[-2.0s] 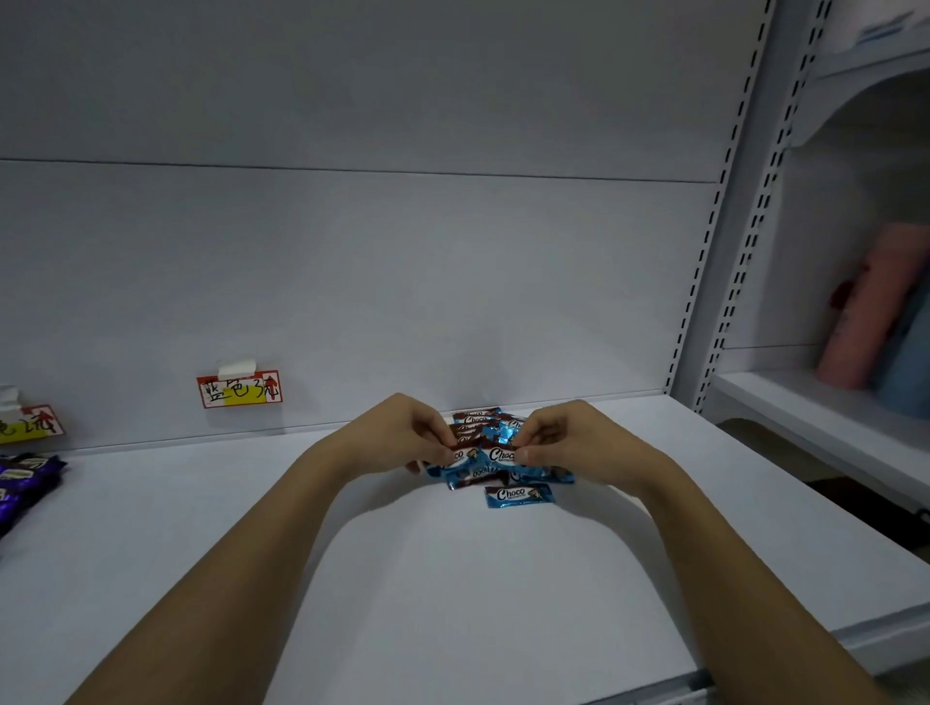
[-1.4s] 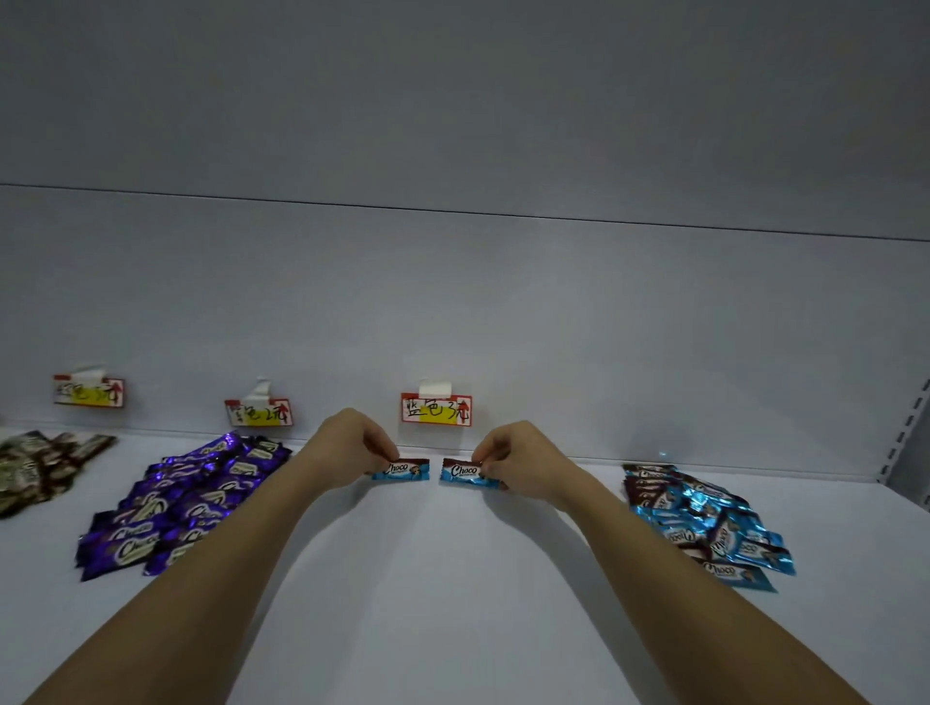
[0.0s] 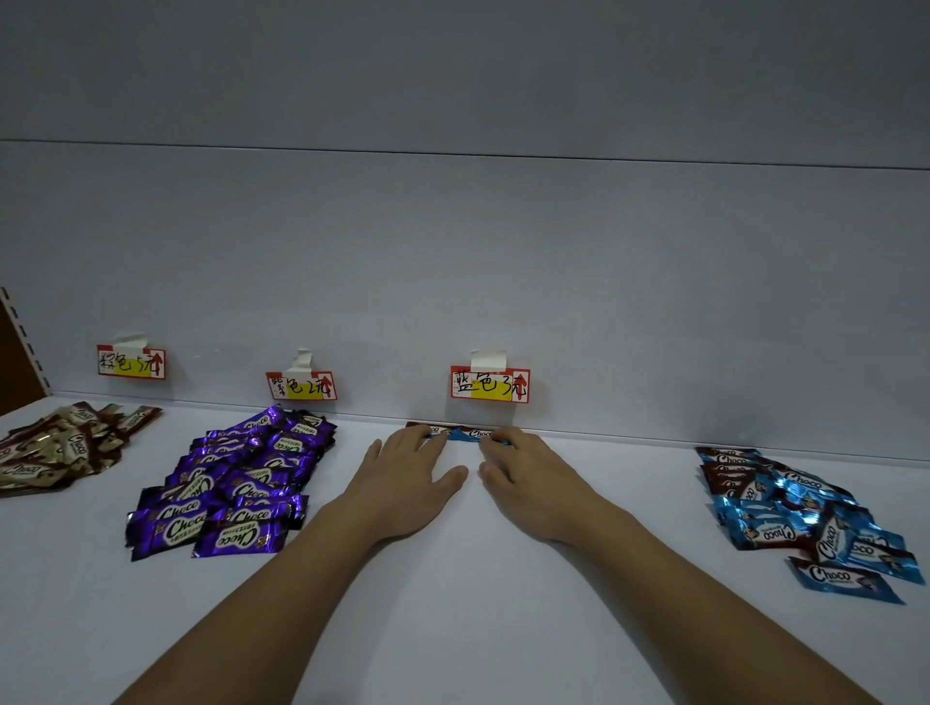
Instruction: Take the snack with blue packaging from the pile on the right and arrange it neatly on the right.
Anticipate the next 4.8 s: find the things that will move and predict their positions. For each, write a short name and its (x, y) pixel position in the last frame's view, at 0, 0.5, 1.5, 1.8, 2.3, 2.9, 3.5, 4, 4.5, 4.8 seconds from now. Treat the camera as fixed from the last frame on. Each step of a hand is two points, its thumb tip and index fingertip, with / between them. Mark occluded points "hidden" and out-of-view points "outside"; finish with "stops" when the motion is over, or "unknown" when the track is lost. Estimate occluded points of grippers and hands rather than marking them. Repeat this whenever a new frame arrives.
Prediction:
blue Choco snack packet: hidden hidden hidden hidden (749, 526) (678, 463) (446, 464) (447, 461) (432, 449) (431, 447)
blue Choco snack packet: hidden hidden hidden hidden (816, 511) (786, 495) (542, 439) (521, 439) (520, 441) (532, 441)
left hand: (462, 463)/(445, 424) (462, 462)/(450, 426) (508, 432)/(498, 396) (702, 481)/(718, 482) (754, 533)/(752, 516) (704, 488)/(692, 446) (441, 463)/(442, 455) (472, 488)/(459, 453) (476, 488)/(451, 443) (474, 485)/(446, 441)
right hand: (484, 456)/(482, 458) (486, 457)/(486, 462) (549, 410)/(532, 406) (716, 449)/(707, 453) (828, 536)/(808, 499) (815, 503)/(818, 492) (555, 434)/(545, 433) (538, 415)/(530, 411) (513, 448)/(510, 437) (486, 483)/(481, 481)

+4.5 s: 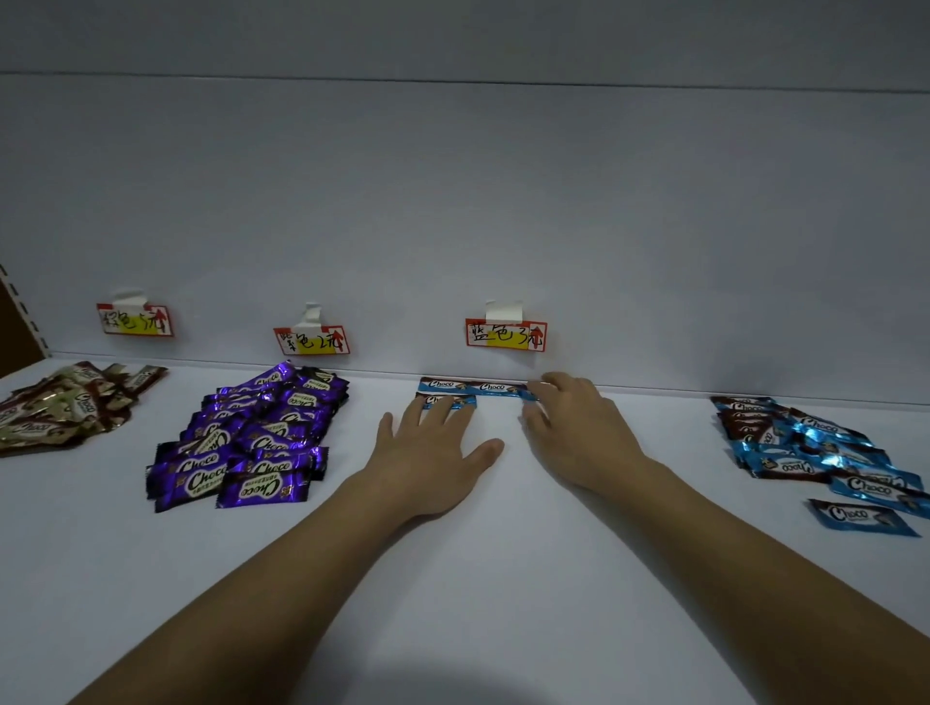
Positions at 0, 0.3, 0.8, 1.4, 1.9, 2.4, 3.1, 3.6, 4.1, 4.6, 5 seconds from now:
blue Choco snack packet: hidden hidden hidden hidden hidden (779, 456) (729, 417) (673, 422) (508, 426) (489, 389) (501, 397)
blue Choco snack packet: hidden hidden hidden hidden hidden hidden (853, 445) (791, 419) (564, 420) (560, 420) (558, 399)
left hand: (496, 437)/(467, 396) (494, 434)/(462, 393) (493, 433)/(457, 392) (494, 429)/(464, 384) (616, 412)/(619, 391) (802, 462)/(795, 444) (718, 405)/(727, 393) (662, 436)/(672, 409) (496, 423)/(499, 409) (485, 387)/(493, 381) (494, 394)/(498, 384)
right hand: (531, 399)/(526, 389) (506, 433)/(498, 431) (503, 434)/(496, 432) (505, 432)/(496, 431) (658, 379)/(644, 380) (856, 444)/(863, 438) (847, 444)/(842, 424) (788, 414)/(774, 402) (570, 404)/(552, 410) (567, 421)/(555, 417) (570, 399)/(549, 395)

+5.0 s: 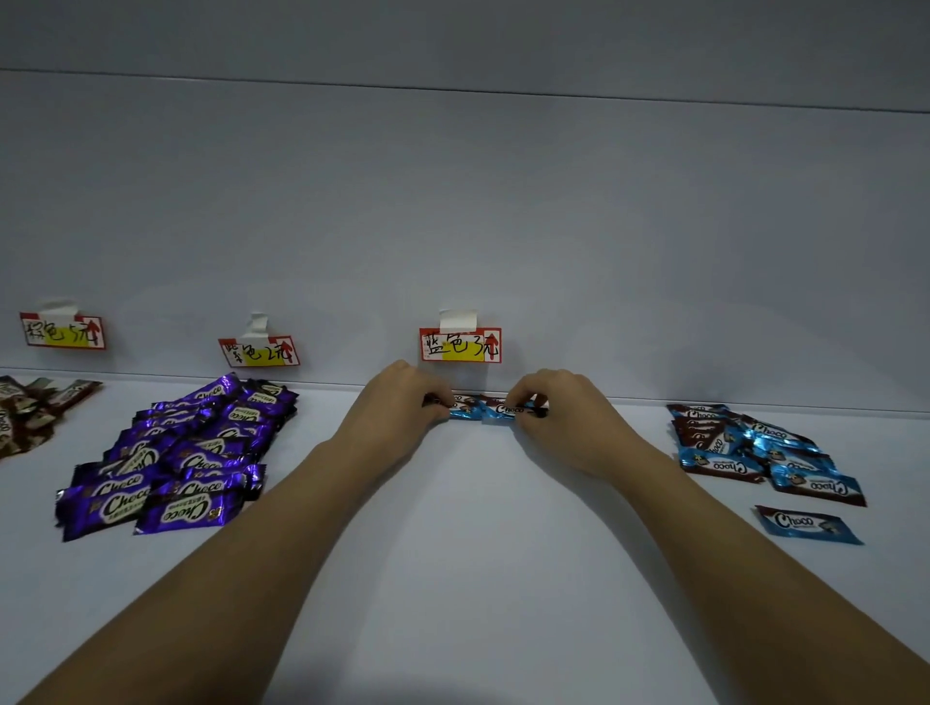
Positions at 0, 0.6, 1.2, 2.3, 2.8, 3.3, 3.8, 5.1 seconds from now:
blue Choco snack packet: hidden hidden hidden (658, 411) (623, 391) (513, 415) (395, 442) (395, 426)
blue Choco snack packet: hidden hidden hidden (715, 443) (723, 416) (604, 435) (457, 440) (449, 429)
left hand: (448, 405)/(454, 396) (450, 405)/(459, 397) (543, 407)/(549, 399) (670, 434)/(657, 407) (645, 409)/(654, 392) (482, 424)/(480, 399) (403, 424)/(412, 406) (393, 423)/(411, 415)
right hand: (525, 409)/(504, 406) (508, 410)/(490, 407) (572, 352)/(556, 351) (738, 428)/(742, 429) (736, 413)/(739, 408) (618, 436)/(606, 425) (461, 429)/(450, 420) (439, 432)/(425, 428)

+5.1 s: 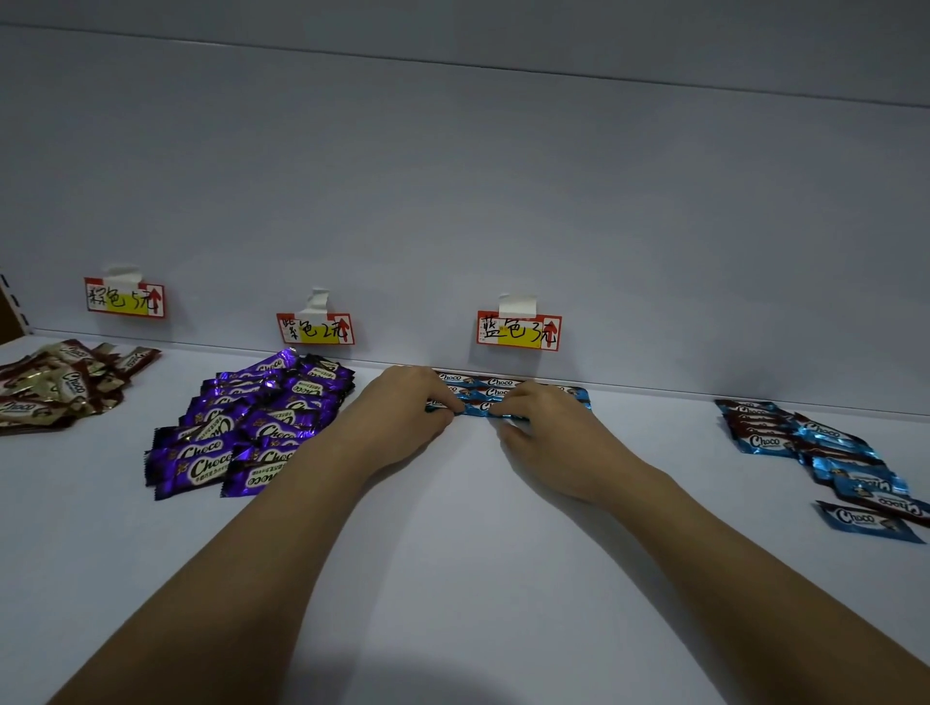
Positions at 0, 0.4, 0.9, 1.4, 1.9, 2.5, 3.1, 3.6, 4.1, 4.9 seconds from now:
blue Choco snack packet: hidden hidden hidden (776, 444) (758, 457) (747, 430) (490, 413) (475, 439) (464, 430) (450, 425)
blue Choco snack packet: hidden hidden hidden hidden (753, 437) (791, 395) (583, 401) (552, 411) (556, 410) (563, 418)
left hand: (453, 404)/(468, 397) (450, 390)/(465, 386) (596, 406)/(608, 404) (757, 443)/(766, 441) (719, 437)/(729, 429) (729, 439)/(738, 423) (469, 411)/(485, 399) (463, 420)/(473, 411) (456, 427)/(468, 419) (474, 463)/(456, 414)
right hand: (500, 414)/(483, 410) (513, 395)/(496, 385) (623, 373)/(605, 378) (790, 411)/(771, 410) (788, 441)/(766, 426) (789, 393)/(788, 386) (599, 393)/(584, 392) (566, 394)/(549, 394) (546, 403)/(529, 398) (494, 465)/(480, 438)

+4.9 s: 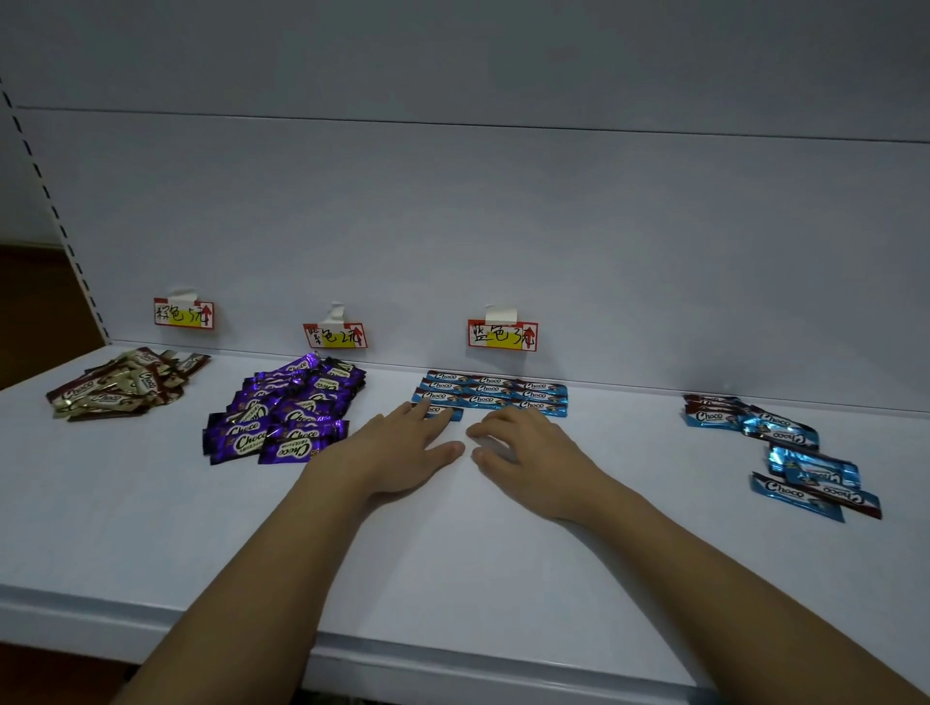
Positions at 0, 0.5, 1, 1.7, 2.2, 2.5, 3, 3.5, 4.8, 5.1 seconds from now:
blue Choco snack packet: (796, 496) (796, 496) (796, 496) (763, 475) (639, 400) (510, 422) (507, 438) (493, 416) hidden (482, 415)
blue Choco snack packet: (838, 494) (838, 494) (827, 489) (813, 483) (755, 454) (574, 411) (572, 437) (562, 424) (541, 421) (541, 421)
blue Choco snack packet: hidden hidden hidden hidden hidden hidden (709, 415) (709, 415) hidden (732, 414)
left hand: (460, 444)/(449, 405) (469, 431)/(454, 386) (714, 453)/(721, 443) (747, 472)/(759, 464) (617, 407)/(633, 397) (497, 416)/(513, 410) (503, 441)/(511, 425) (485, 413)/(492, 402) (587, 393)/(595, 390) (705, 409)/(711, 405)
right hand: (474, 444)/(465, 424) (473, 443)/(462, 426) (738, 421)/(728, 424) (818, 484)/(812, 465) (747, 442)/(728, 422) (578, 404)/(578, 391) (570, 444)/(559, 428) (567, 422)/(556, 414) (657, 354)/(647, 362) (766, 390)/(756, 389)

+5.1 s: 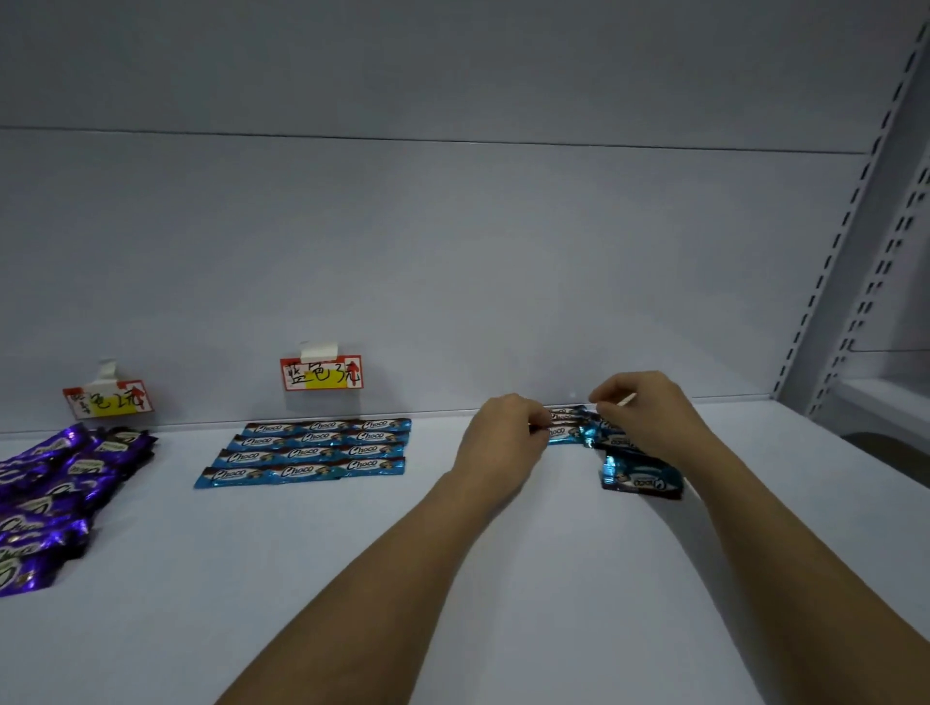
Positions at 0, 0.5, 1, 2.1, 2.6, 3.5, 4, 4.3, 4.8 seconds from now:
blue Choco snack packet: (559, 433) (510, 407) (517, 399) (224, 518) (227, 499) stops
blue Choco snack packet: hidden (565, 421) (557, 406) (299, 516) (295, 493) stops
left hand: (543, 427)/(551, 421) (500, 408)/(503, 401) (502, 400)/(504, 390) (220, 520)/(242, 503) (219, 489)/(246, 476) (241, 484)/(264, 465) (418, 447)/(420, 437) (532, 430)/(539, 418) (562, 427)/(558, 420)
right hand: (600, 399)/(589, 399) (574, 426)/(551, 414) (566, 410)/(561, 405) (297, 514)/(286, 505) (292, 491)/(278, 489) (327, 440)/(321, 451) (457, 442)/(470, 462) (593, 402)/(586, 409) (599, 427)/(601, 416)

